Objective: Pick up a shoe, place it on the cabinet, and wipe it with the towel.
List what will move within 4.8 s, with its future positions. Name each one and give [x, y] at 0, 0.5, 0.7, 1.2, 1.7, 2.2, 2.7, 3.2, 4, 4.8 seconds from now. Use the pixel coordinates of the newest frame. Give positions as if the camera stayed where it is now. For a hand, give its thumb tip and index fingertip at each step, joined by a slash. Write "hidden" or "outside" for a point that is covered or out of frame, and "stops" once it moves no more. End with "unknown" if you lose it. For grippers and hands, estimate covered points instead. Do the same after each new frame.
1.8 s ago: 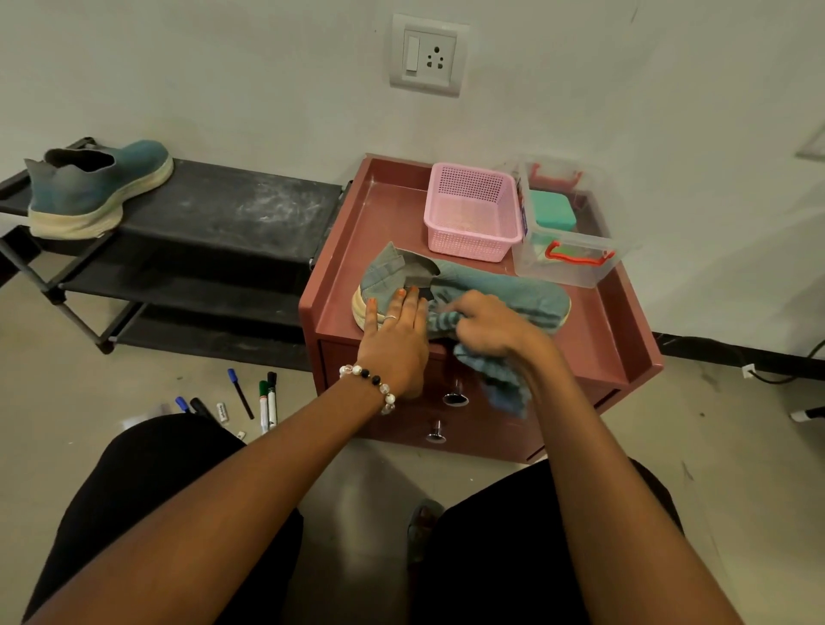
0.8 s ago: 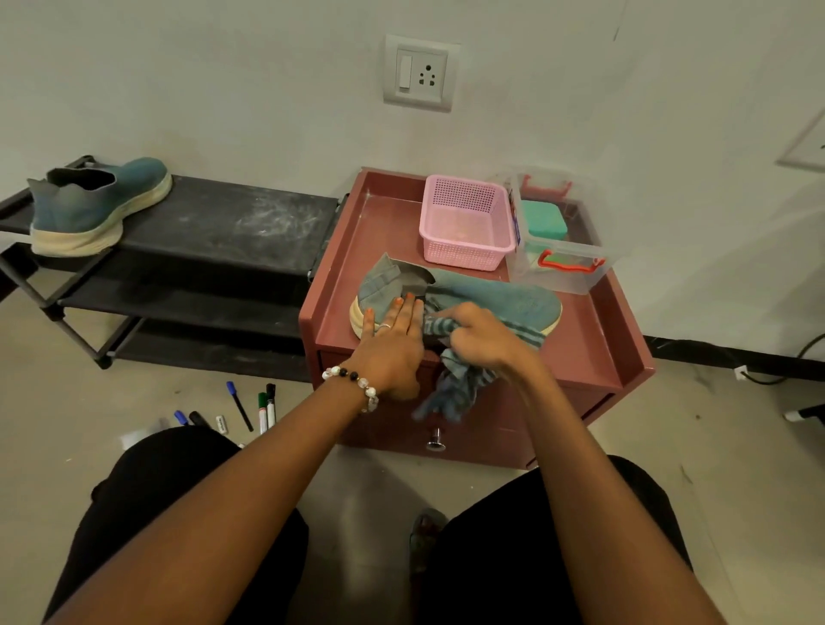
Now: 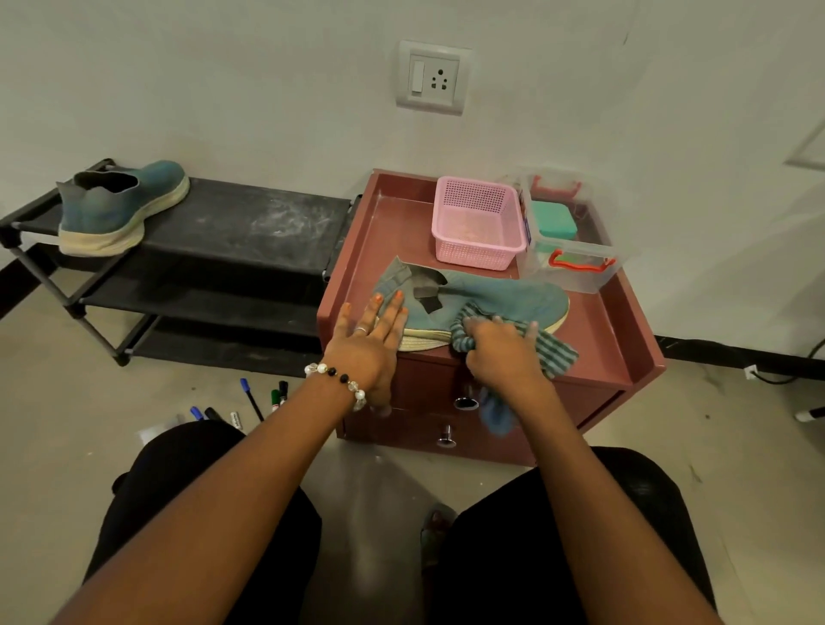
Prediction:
blue slip-on shoe with cream sole: [464, 304] [464, 307] [468, 305] [470, 304] [472, 302] [474, 304] [467, 306] [471, 307] [449, 293] [452, 292]
blue checked towel: [513, 350] [525, 352] [447, 354] [445, 362] [462, 372] [463, 371] [525, 317] [524, 336] [483, 311] [514, 315]
left hand: [380, 413]/[399, 304] [388, 409]/[398, 303] [386, 403]/[398, 303] [388, 406]/[396, 308] [389, 409]/[397, 306] [393, 410]/[398, 304] [411, 347]/[422, 277] [411, 335]/[428, 298] [387, 319]/[391, 266] [386, 316]/[391, 261]
right hand: [478, 350]/[465, 331] [501, 342]/[485, 334] [454, 326]/[432, 293] [443, 339]/[415, 325] [452, 336]/[421, 323] [445, 336]/[424, 330] [560, 293]/[549, 258] [551, 307]/[533, 287] [500, 320]/[479, 264] [486, 312]/[496, 277]

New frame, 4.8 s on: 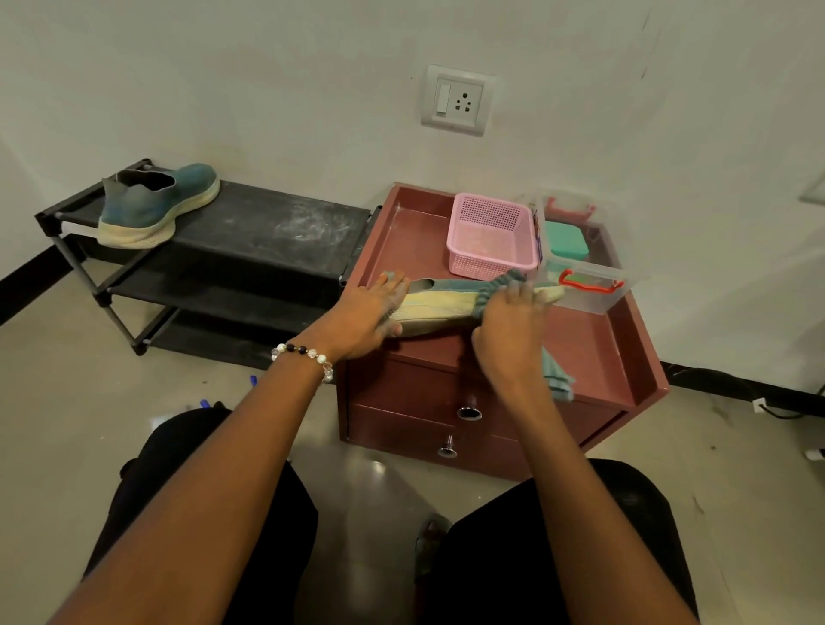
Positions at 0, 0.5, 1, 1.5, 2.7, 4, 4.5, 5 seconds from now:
blue slip-on shoe with cream sole: [464, 303] [466, 304] [464, 305] [481, 299] [456, 300] [465, 304] [472, 327] [464, 324]
blue checked towel: [522, 329] [534, 336] [531, 334] [449, 309] [493, 315] [536, 330] [556, 338] [515, 398]
left hand: [399, 321]/[407, 270] [398, 320]/[402, 269] [398, 321]/[406, 271] [389, 321]/[386, 256] [395, 331]/[360, 241] [389, 334]/[408, 274] [405, 352]/[431, 302] [398, 331]/[419, 293]
right hand: [495, 324]/[507, 291] [498, 323]/[509, 295] [557, 310]/[558, 308] [422, 343]/[414, 290] [514, 318]/[476, 277] [492, 331]/[489, 296] [595, 313]/[580, 284] [529, 352]/[495, 344]

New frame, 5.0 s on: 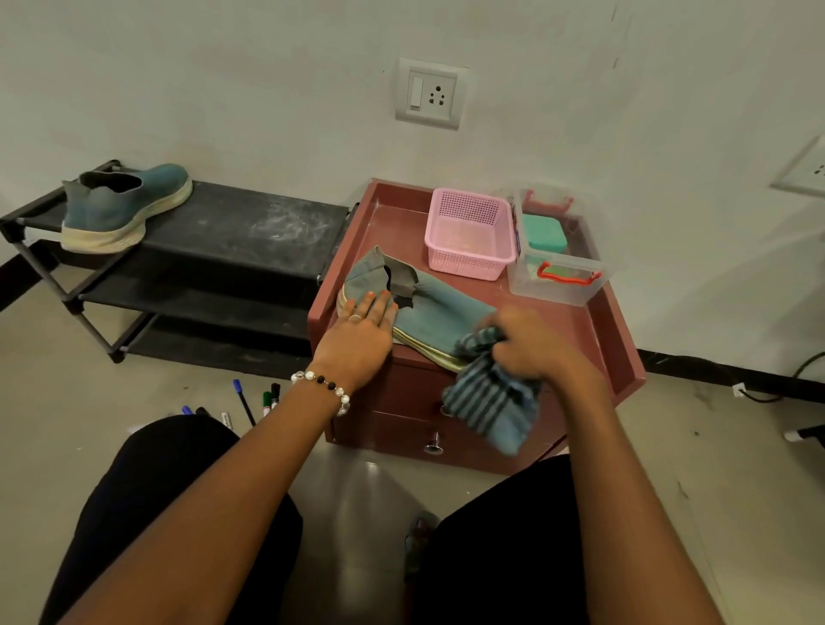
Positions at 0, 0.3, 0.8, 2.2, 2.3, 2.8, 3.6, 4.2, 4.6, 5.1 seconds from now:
blue slip-on shoe with cream sole: [441, 320] [438, 322] [441, 311] [437, 308] [439, 303] [440, 304] [435, 316] [438, 306] stops
blue checked towel: [492, 393] [477, 319] [472, 376] [476, 388] [453, 373] [450, 374] [498, 350] [468, 335] [480, 341] [482, 344]
left hand: [374, 329]/[395, 290] [378, 330]/[398, 290] [375, 333]/[400, 296] [367, 344]/[399, 298] [366, 343]/[397, 297] [366, 344]/[397, 295] [371, 361]/[395, 297] [375, 356]/[400, 304] [374, 353]/[398, 303] [368, 372]/[397, 304]
right hand: [505, 346]/[472, 339] [477, 311]/[449, 280] [441, 351]/[436, 348] [458, 341]/[427, 342] [440, 336]/[408, 327] [435, 339]/[404, 323] [518, 320]/[482, 311] [438, 352]/[426, 340] [442, 341]/[435, 341] [443, 342]/[441, 349]

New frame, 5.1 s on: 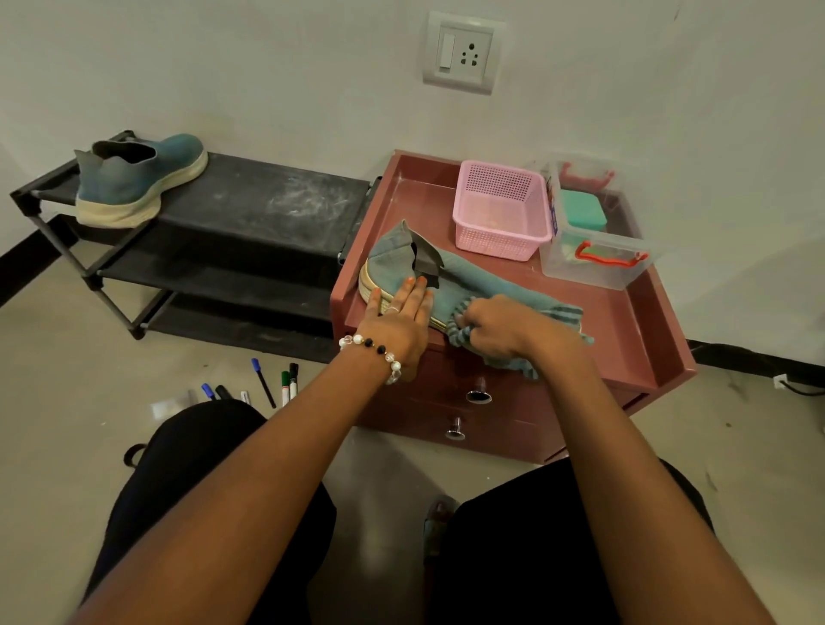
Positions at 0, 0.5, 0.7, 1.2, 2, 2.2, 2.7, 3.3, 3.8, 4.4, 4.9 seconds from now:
blue slip-on shoe with cream sole: [464, 291] [466, 290] [468, 284] [470, 289] [469, 293] [473, 289] [475, 290] [499, 313] stops
blue checked towel: [516, 330] [516, 328] [513, 316] [508, 329] [522, 365] [503, 349] [500, 357] [508, 287] [451, 295] [446, 286] [446, 277]
left hand: [393, 357]/[424, 285] [394, 351]/[424, 283] [398, 341]/[426, 283] [399, 335]/[426, 281] [405, 355]/[426, 283] [407, 354]/[426, 282] [409, 358]/[428, 281] [485, 256]/[477, 239] [412, 227]/[387, 218] [427, 242]/[442, 243] [448, 194]/[463, 218]
right hand: [474, 327]/[471, 334] [474, 322]/[467, 326] [459, 317]/[442, 303] [480, 323]/[460, 319] [493, 332]/[466, 342] [475, 329]/[434, 302] [480, 332]/[440, 310] [522, 244]/[502, 230] [504, 268]/[496, 264] [497, 234]/[504, 214] [456, 257]/[459, 246]

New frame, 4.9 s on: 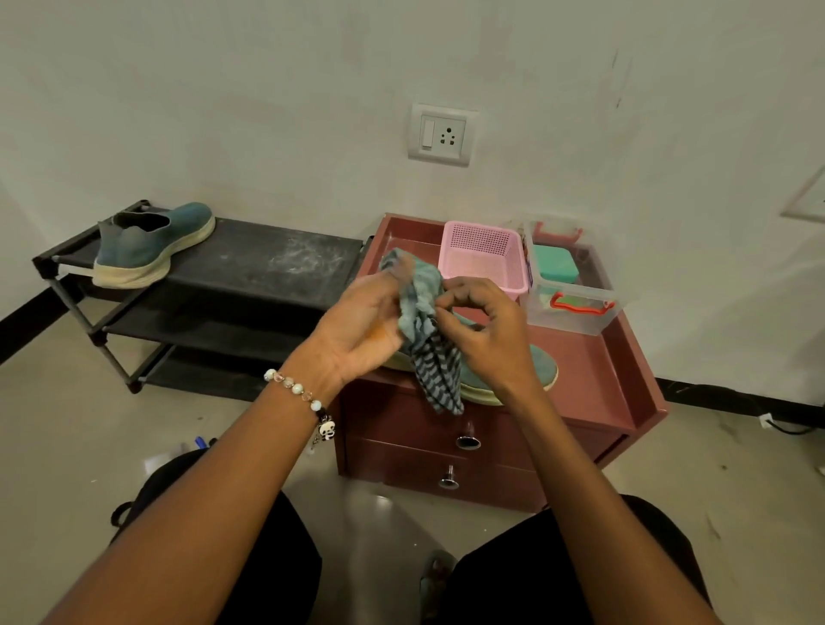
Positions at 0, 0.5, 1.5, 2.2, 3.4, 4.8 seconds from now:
blue checked towel: [427, 330] [389, 306] [447, 349] [424, 324] [427, 357] [449, 374]
left hand: [424, 260]/[440, 278] [369, 275]/[374, 252] [460, 284]/[446, 253] [391, 256]/[393, 244] [440, 286]/[457, 278] [413, 297]/[410, 290]
right hand: [436, 312]/[438, 302] [417, 402]/[423, 310] [470, 269]/[478, 262] [475, 308]/[462, 278] [463, 286]/[448, 281] [461, 351]/[458, 338]

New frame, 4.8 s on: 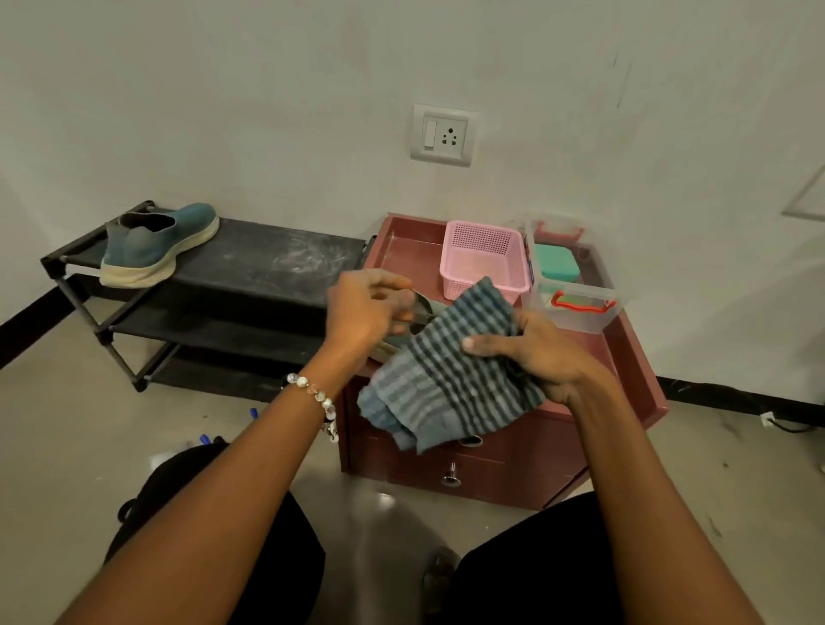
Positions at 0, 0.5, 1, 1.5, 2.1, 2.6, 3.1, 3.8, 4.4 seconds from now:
blue slip-on shoe with cream sole: [428, 322] [448, 345] [456, 336] [455, 336] [453, 332] [457, 338] [453, 336] [456, 342] [452, 345]
blue checked towel: [451, 371] [500, 336] [476, 361] [477, 367] [482, 365] [489, 389] [508, 373] [474, 377] [500, 384]
left hand: [415, 296]/[413, 288] [409, 328]/[411, 300] [371, 368]/[408, 320] [367, 373]/[406, 321] [368, 378]/[405, 321] [380, 377]/[403, 322] [402, 360]/[414, 344] [397, 403]/[422, 337] [387, 396]/[419, 338]
right hand: [463, 348]/[460, 336] [498, 302]/[510, 278] [456, 392]/[443, 361] [447, 399]/[435, 366] [423, 386]/[422, 356] [454, 378]/[441, 370] [579, 305]/[551, 304] [470, 399]/[453, 361] [507, 384]/[503, 389]

